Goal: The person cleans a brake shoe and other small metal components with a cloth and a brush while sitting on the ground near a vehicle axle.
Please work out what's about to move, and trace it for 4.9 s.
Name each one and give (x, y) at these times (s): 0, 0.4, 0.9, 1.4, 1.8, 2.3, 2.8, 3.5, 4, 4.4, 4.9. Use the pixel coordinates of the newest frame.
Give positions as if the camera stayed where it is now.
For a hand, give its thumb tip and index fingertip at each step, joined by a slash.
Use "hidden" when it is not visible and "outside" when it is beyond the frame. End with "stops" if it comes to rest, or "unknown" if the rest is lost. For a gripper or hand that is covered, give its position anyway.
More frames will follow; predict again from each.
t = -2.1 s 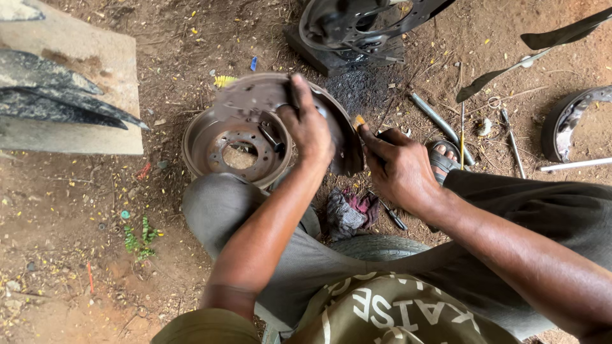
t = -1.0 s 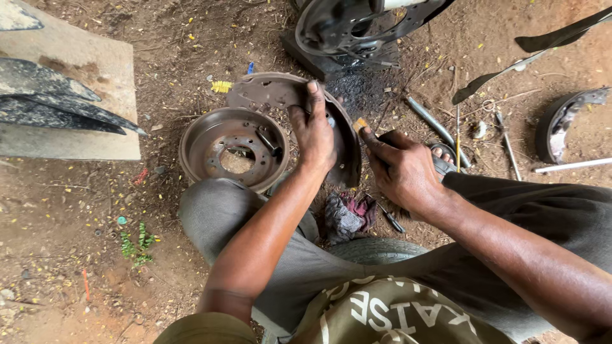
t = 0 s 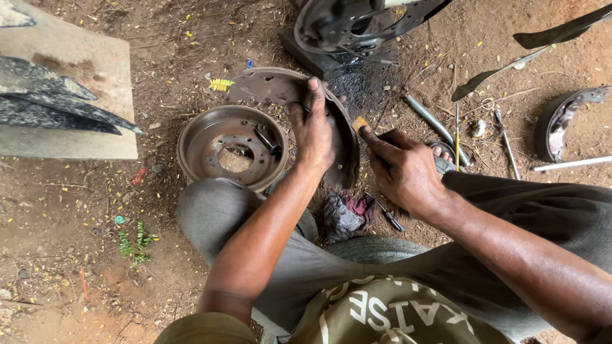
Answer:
curved rusty brake shoe: (327, 101) (327, 101) (344, 104) (336, 105) (341, 106) (341, 98) (343, 101) (361, 114) (370, 121) (376, 120) (317, 89)
flat metal file with yellow tip: (361, 126) (361, 127) (373, 113) (364, 127) (365, 118) (365, 112) (369, 116) (378, 102) (384, 94) (422, 79) (358, 118)
left hand: (312, 87)/(311, 89) (313, 88)/(312, 86) (339, 92)/(339, 90) (324, 88)/(328, 95) (331, 93)/(333, 92) (339, 96)/(340, 97) (348, 106)/(356, 107) (372, 119)/(370, 121) (381, 135)/(379, 132) (385, 133)/(380, 127) (301, 72)/(308, 69)
right hand: (374, 154)/(363, 130) (374, 155)/(363, 131) (383, 139)/(374, 117) (377, 156)/(365, 130) (376, 147)/(368, 122) (375, 138)/(367, 115) (380, 145)/(370, 119) (389, 134)/(380, 106) (398, 125)/(388, 98) (415, 98)/(421, 66) (369, 143)/(359, 120)

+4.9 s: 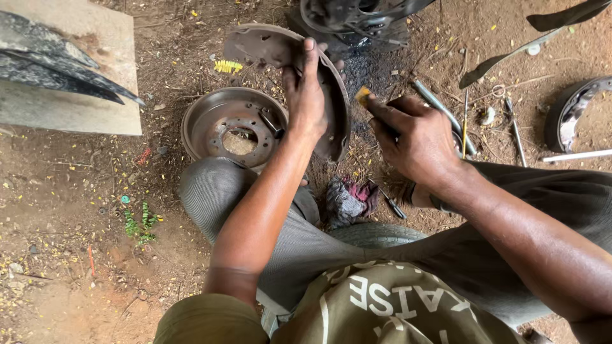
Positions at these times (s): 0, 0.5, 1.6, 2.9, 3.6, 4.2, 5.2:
curved rusty brake shoe: (325, 69) (324, 68) (317, 51) (329, 62) (342, 77) (316, 58) (336, 64)
flat metal file with yellow tip: (366, 97) (362, 108) (371, 101) (400, 90) (418, 97) (371, 139) (355, 118)
left hand: (309, 49)/(316, 47) (308, 51)/(322, 43) (306, 57)/(306, 17) (306, 55)/(336, 41) (324, 62)/(326, 65) (290, 45)/(334, 50) (308, 61)/(349, 60)
right hand: (378, 124)/(368, 99) (374, 134)/(366, 110) (381, 130)/(373, 104) (395, 107)/(398, 75) (410, 99)/(408, 70) (370, 152)/(365, 127) (368, 143)/(362, 116)

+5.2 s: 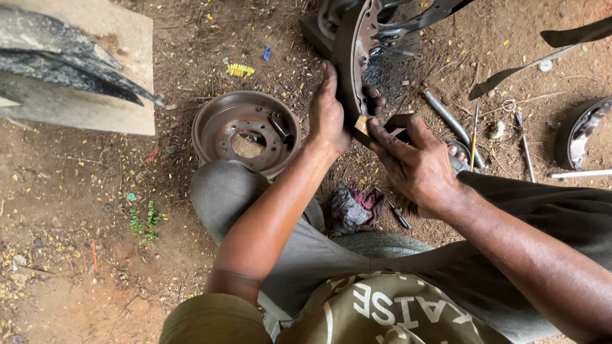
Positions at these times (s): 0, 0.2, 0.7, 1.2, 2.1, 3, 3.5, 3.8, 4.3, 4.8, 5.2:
curved rusty brake shoe: (348, 73) (350, 72) (351, 76) (356, 71) (350, 69) (373, 84) (389, 93) (341, 76) (308, 91) (311, 89) (322, 92)
flat metal file with yellow tip: (365, 126) (365, 123) (363, 119) (371, 110) (367, 107) (402, 68) (432, 82) (415, 115) (420, 136) (420, 136) (404, 137)
left hand: (321, 68)/(361, 69) (324, 71)/(364, 66) (325, 75)/(364, 73) (334, 86)/(361, 88) (331, 86)/(356, 85) (359, 102)/(373, 97) (369, 105)/(372, 116) (335, 66)/(344, 67) (311, 58)/(314, 52) (310, 59)/(317, 52) (327, 66)/(328, 59)
right hand: (377, 150)/(372, 124) (373, 146)/(372, 120) (376, 148)/(374, 118) (375, 135)/(379, 107) (370, 134)/(371, 103) (401, 94)/(410, 65) (440, 54)/(431, 57) (403, 123)/(395, 100) (406, 149)/(393, 131) (409, 155)/(390, 135) (394, 157)/(373, 132)

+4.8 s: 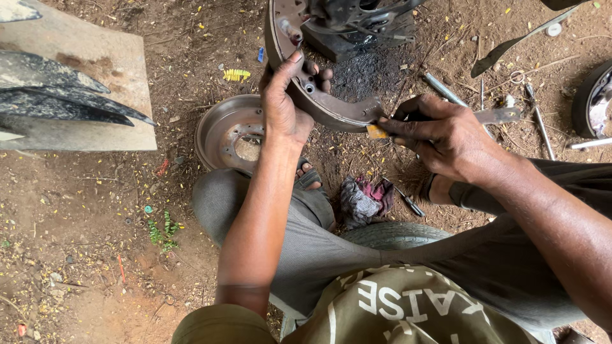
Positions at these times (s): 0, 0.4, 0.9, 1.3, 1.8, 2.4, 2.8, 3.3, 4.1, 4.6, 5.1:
curved rusty brake shoe: (300, 88) (311, 90) (299, 88) (292, 90) (304, 90) (315, 91) (310, 92) (306, 84) (286, 92) (289, 94) (280, 90)
flat metal file with yellow tip: (416, 124) (400, 127) (414, 123) (423, 114) (409, 120) (403, 129) (408, 130) (395, 127) (433, 106) (405, 113) (410, 106)
left hand: (295, 58)/(303, 50) (313, 63)/(314, 55) (287, 53)/(294, 51) (279, 54)/(289, 56) (301, 60)/(307, 53) (317, 67)/(315, 58) (304, 60)/(301, 56) (321, 68)/(305, 61) (263, 60)/(271, 60) (249, 67)/(262, 68) (255, 66)/(262, 65)
right hand: (407, 145)/(385, 127) (393, 148)/(367, 125) (396, 135)/(388, 117) (404, 128)/(390, 115) (394, 143)/(372, 124) (385, 146)/(366, 122) (392, 142)/(377, 118) (374, 137)/(368, 106) (412, 103)/(400, 91) (391, 112)/(392, 93) (392, 110)/(386, 92)

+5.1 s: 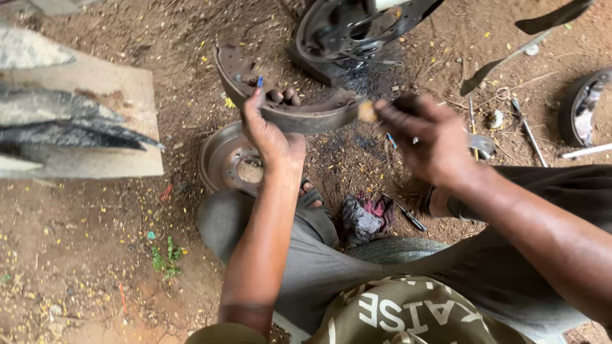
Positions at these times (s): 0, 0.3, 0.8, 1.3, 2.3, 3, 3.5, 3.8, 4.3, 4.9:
curved rusty brake shoe: (279, 114) (281, 114) (277, 116) (281, 114) (287, 104) (273, 101) (300, 97) (290, 98) (265, 94) (264, 105)
flat metal file with yellow tip: (402, 123) (400, 128) (407, 118) (400, 128) (386, 137) (410, 128) (382, 144) (394, 138) (411, 125) (432, 120)
left hand: (256, 93)/(262, 92) (262, 97)/(267, 92) (257, 97)/(267, 93) (268, 97)/(271, 91) (311, 105)/(292, 77) (291, 104)/(280, 80) (323, 110)/(307, 79) (313, 106)/(296, 75) (278, 99)/(265, 74) (273, 113)/(265, 79)
right hand: (385, 128)/(378, 111) (384, 130)/(372, 115) (400, 120)/(387, 103) (379, 136)/(366, 119) (371, 157)/(350, 139) (395, 140)/(377, 126) (369, 159)/(344, 139) (376, 147)/(357, 127) (395, 133)/(377, 120) (413, 127)/(402, 116)

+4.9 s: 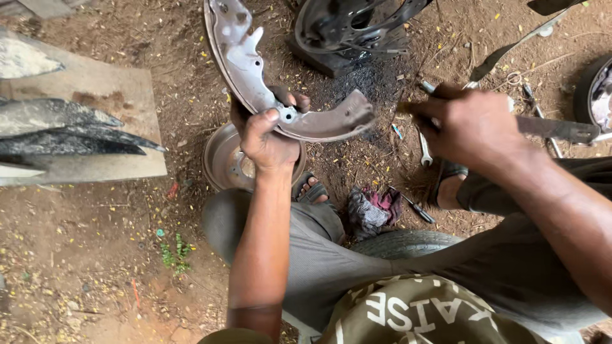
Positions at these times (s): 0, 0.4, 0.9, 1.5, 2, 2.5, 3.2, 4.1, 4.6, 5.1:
curved rusty brake shoe: (266, 101) (278, 100) (280, 106) (305, 96) (311, 92) (298, 86) (284, 90) (309, 76) (322, 78) (344, 85)
flat metal file with yellow tip: (440, 115) (440, 129) (403, 130) (396, 147) (368, 147) (380, 148) (400, 146) (356, 136) (348, 114) (383, 73)
left hand: (275, 109)/(267, 73) (288, 112)/(275, 76) (304, 122)/(290, 81) (327, 128)/(316, 81) (331, 112)/(319, 79) (327, 96)/(311, 78) (308, 93)/(292, 65) (294, 81)/(315, 75) (319, 95)/(324, 81) (346, 105)/(349, 99)
right hand: (419, 122)/(409, 110) (422, 135)/(403, 125) (396, 135)/(375, 119) (388, 160)/(374, 138) (365, 160)/(351, 139) (374, 162)/(353, 143) (386, 157)/(363, 134) (358, 155)/(352, 127) (357, 142)/(351, 114) (386, 92)/(381, 65)

